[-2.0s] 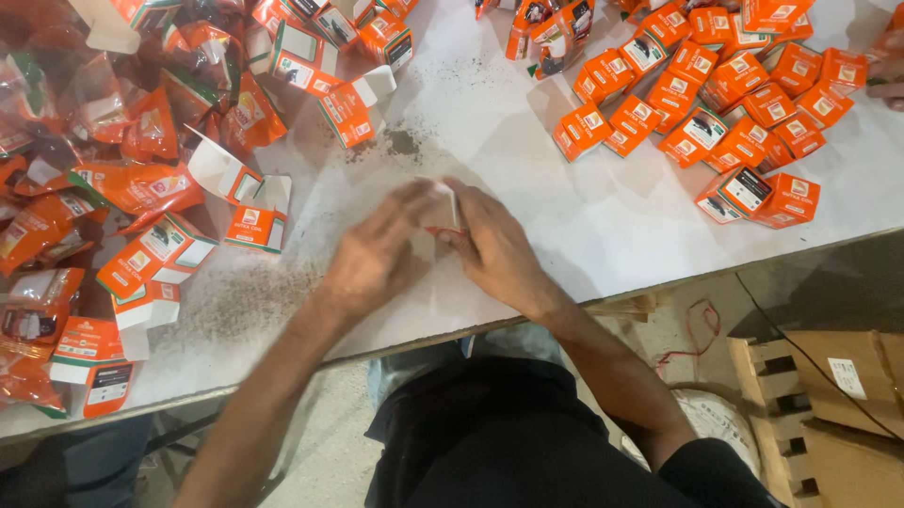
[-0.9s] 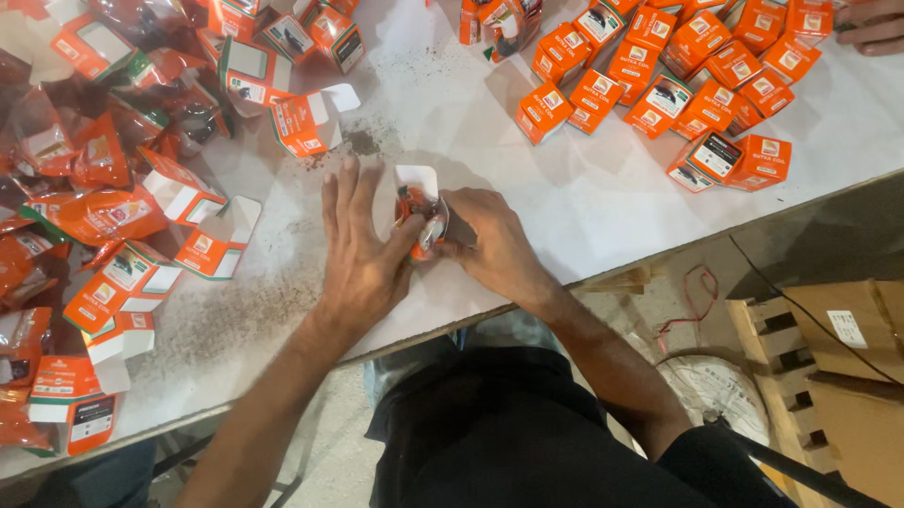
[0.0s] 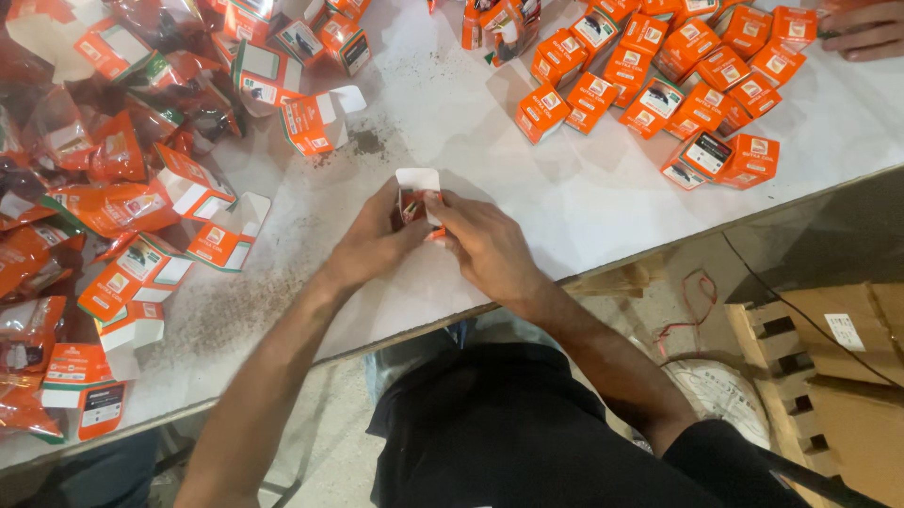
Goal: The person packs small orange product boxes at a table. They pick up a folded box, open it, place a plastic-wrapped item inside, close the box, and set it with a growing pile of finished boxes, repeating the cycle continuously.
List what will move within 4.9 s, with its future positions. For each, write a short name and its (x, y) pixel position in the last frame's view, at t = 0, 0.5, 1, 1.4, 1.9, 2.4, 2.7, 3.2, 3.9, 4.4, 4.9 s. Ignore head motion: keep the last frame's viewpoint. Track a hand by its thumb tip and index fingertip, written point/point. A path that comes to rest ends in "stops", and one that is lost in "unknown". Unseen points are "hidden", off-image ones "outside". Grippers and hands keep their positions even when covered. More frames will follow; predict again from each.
small orange box: (421, 209) (428, 211) (430, 212) (440, 208) (439, 205) (496, 59) stops
small orange box: (314, 123) (314, 123) (314, 123) (314, 123) (314, 123) (347, 119) (383, 135) (408, 202) (427, 208) stops
item in orange plastic wrapper: hidden hidden hidden hidden hidden hidden hidden (236, 112) (426, 210) (419, 214) (419, 211)
left hand: (420, 216)/(427, 199) (431, 208)/(426, 192) (433, 240)/(425, 215) (426, 242)/(426, 230) (415, 246)/(409, 204) (347, 161)/(316, 127) (380, 162)/(367, 123) (247, 136)/(211, 97) (423, 229)/(414, 207) (422, 212)/(397, 178) (399, 213)/(414, 205)
right hand: (444, 242)/(429, 195) (443, 241)/(443, 196) (438, 244)/(435, 174) (441, 242)/(434, 170) (446, 225)/(439, 153) (409, 224)/(418, 147) (400, 214)/(424, 132) (408, 238)/(411, 165) (434, 239)/(434, 196) (429, 246)/(435, 194) (443, 242)/(430, 198)

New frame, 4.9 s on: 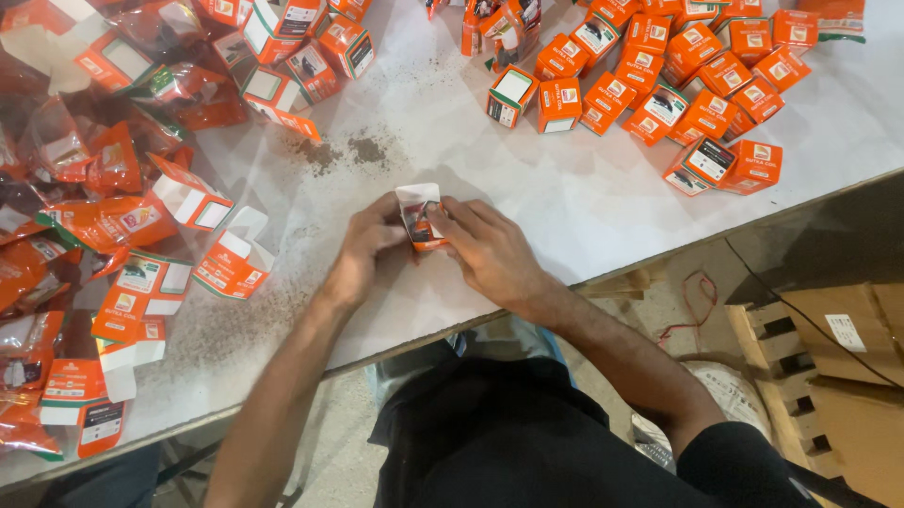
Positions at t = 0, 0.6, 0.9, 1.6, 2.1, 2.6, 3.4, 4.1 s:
small orange box: (424, 222) (433, 224) (435, 222) (532, 101) stops
small orange box: hidden hidden (301, 63) (301, 63) (326, 95) (391, 100) (406, 180) (386, 197)
item in orange plastic wrapper: hidden hidden hidden hidden hidden hidden (247, 78) (387, 204)
left hand: (402, 223)/(418, 215) (436, 250)/(432, 216) (442, 254)/(430, 237) (301, 117)/(299, 96) (362, 148)/(345, 122) (254, 114)/(211, 56) (286, 107)/(255, 80) (386, 215)/(378, 188)
right hand: (447, 252)/(434, 209) (442, 243)/(453, 205) (442, 246)/(444, 191) (431, 198)/(440, 120) (387, 150)/(375, 111) (428, 104)/(422, 92) (405, 165)/(411, 169) (416, 232)/(385, 183)

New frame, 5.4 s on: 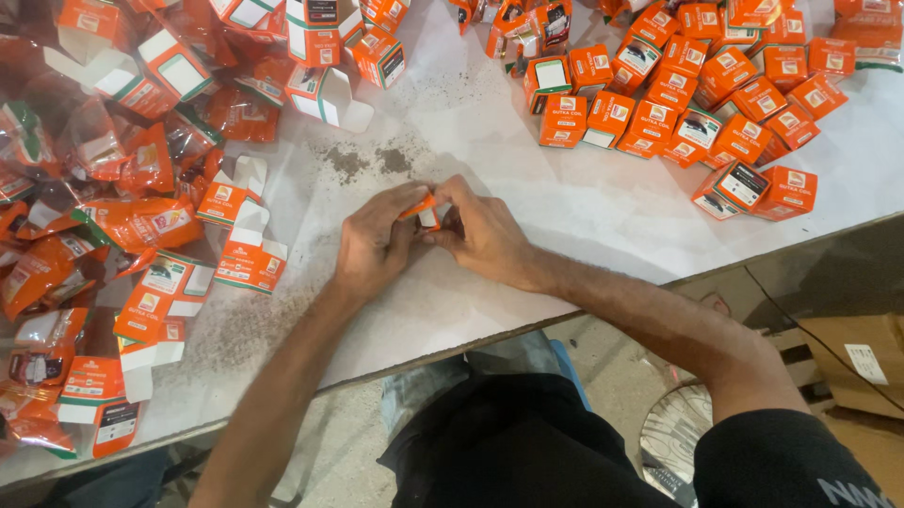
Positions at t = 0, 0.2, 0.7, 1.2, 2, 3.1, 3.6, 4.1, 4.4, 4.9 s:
small orange box: (422, 213) (420, 214) (424, 210) (531, 128) stops
small orange box: (251, 261) (251, 261) (251, 261) (407, 196) (440, 202) (426, 202) (433, 209) (439, 210) (445, 195) (566, 101)
item in orange plastic wrapper: (244, 111) (244, 111) (244, 111) (244, 111) (384, 207) (425, 205) hidden hidden hidden hidden
left hand: (412, 221)/(419, 191) (419, 236)/(419, 205) (422, 255)/(415, 221) (371, 220)/(357, 190) (398, 217)/(370, 199) (421, 208)/(420, 179) (423, 203)/(433, 185) (437, 232)/(430, 221) (426, 239)/(423, 207) (357, 119)/(353, 71)
right hand: (433, 236)/(438, 198) (434, 234)/(443, 188) (438, 234)/(428, 189) (404, 237)/(403, 176) (450, 238)/(444, 184) (442, 238)/(434, 188) (439, 236)/(451, 202) (443, 235)/(456, 191) (448, 216)/(442, 155) (486, 174)/(498, 116)

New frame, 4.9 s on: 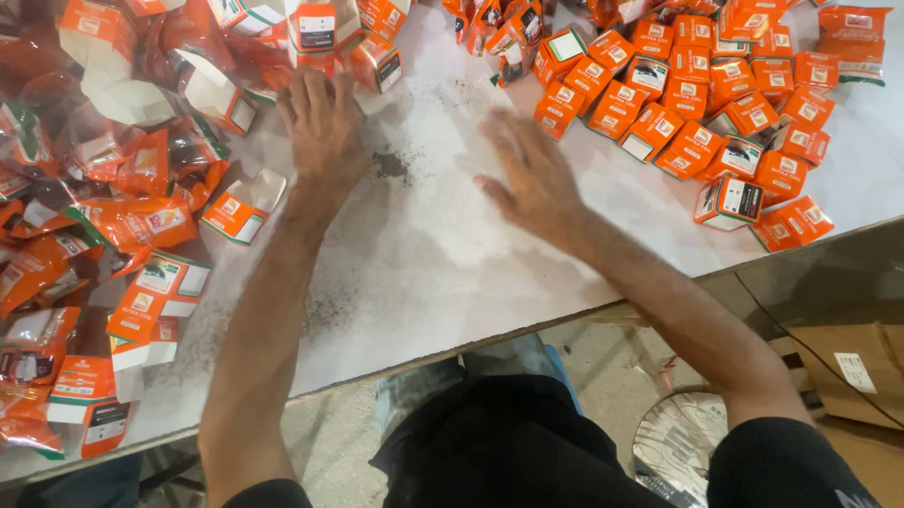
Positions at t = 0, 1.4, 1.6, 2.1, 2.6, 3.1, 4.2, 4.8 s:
small orange box: hidden (424, 206) (420, 204) (413, 201) (421, 214) (424, 214) (545, 109) (545, 109)
small orange box: hidden (384, 96) (384, 96) (384, 96) (384, 96) (384, 96) (429, 113) (505, 156)
left hand: (354, 125)/(350, 77) (434, 237)/(426, 202) (423, 209)/(419, 193) (406, 204)/(415, 185) (410, 220)/(417, 193) (419, 226)/(411, 218) (435, 151)/(416, 104) (492, 100)/(500, 63)
right hand: (480, 180)/(492, 123) (435, 240)/(428, 188) (429, 239)/(425, 187) (435, 235)/(423, 193) (435, 233)/(435, 190) (436, 237)/(431, 204) (478, 190)/(483, 134) (497, 191)/(517, 135)

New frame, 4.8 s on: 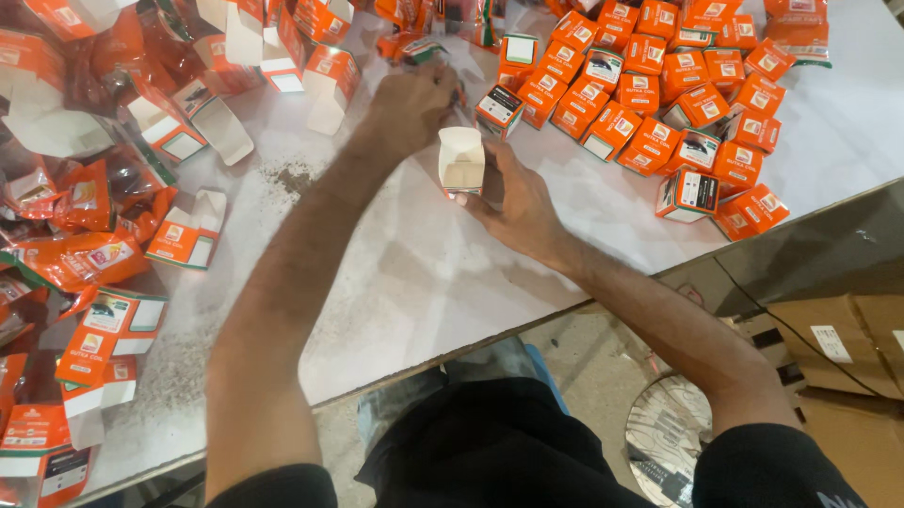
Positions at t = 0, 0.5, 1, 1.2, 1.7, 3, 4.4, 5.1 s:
small orange box: (460, 164) (410, 214) (392, 210) (390, 211) (387, 209) (402, 230) (618, 32) (618, 32)
small orange box: hidden hidden hidden hidden hidden (431, 159) (441, 173) (403, 210)
small orange box: hidden (310, 198) (276, 196) stops
item in orange plastic wrapper: (428, 59) (387, 221) (391, 207) (390, 210) (385, 212) hidden hidden hidden
item in orange plastic wrapper: hidden (397, 60) (397, 60) (397, 60) (397, 60) (397, 60) (399, 49) (406, 229)
left hand: (449, 105)/(453, 68) (381, 229)/(375, 212) (388, 220)/(384, 195) (384, 210)/(352, 174) (362, 195)/(354, 178) (396, 241)/(387, 230) (393, 82)/(409, 32) (403, 241)/(396, 221)
right hand: (458, 198)/(473, 141) (407, 241)/(407, 197) (405, 250)/(399, 197) (407, 248)/(406, 194) (406, 242)/(394, 203) (412, 248)/(411, 216) (439, 189)/(465, 121) (415, 252)/(410, 198)

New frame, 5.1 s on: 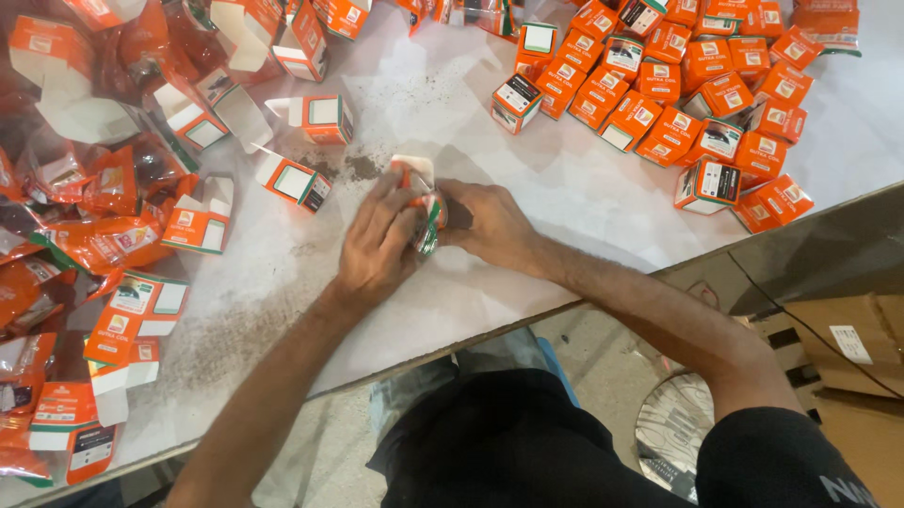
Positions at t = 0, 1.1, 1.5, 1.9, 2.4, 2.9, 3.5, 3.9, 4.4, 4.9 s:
small orange box: (420, 198) (416, 205) (424, 210) (427, 209) (539, 90) (605, 38) stops
small orange box: (297, 182) (297, 182) (297, 182) (297, 182) (295, 182) (397, 195) (390, 210) (398, 213) stops
item in orange plastic wrapper: hidden hidden hidden hidden hidden hidden (150, 176) (408, 220) (398, 214) (396, 217)
left hand: (419, 229)/(412, 208) (404, 198)/(408, 195) (426, 234)/(424, 200) (422, 229)/(418, 216) (331, 200)/(269, 155) (188, 239)/(167, 207) (187, 206)/(145, 173) (406, 229)/(399, 205) (395, 209)/(375, 185) (369, 209)/(389, 201)
right hand: (430, 240)/(426, 186) (437, 234)/(424, 198) (437, 232)/(446, 192) (438, 232)/(433, 201) (475, 163)/(498, 120) (404, 231)/(400, 174) (413, 243)/(406, 192) (420, 251)/(411, 200) (421, 246)/(412, 191) (423, 246)/(399, 209)

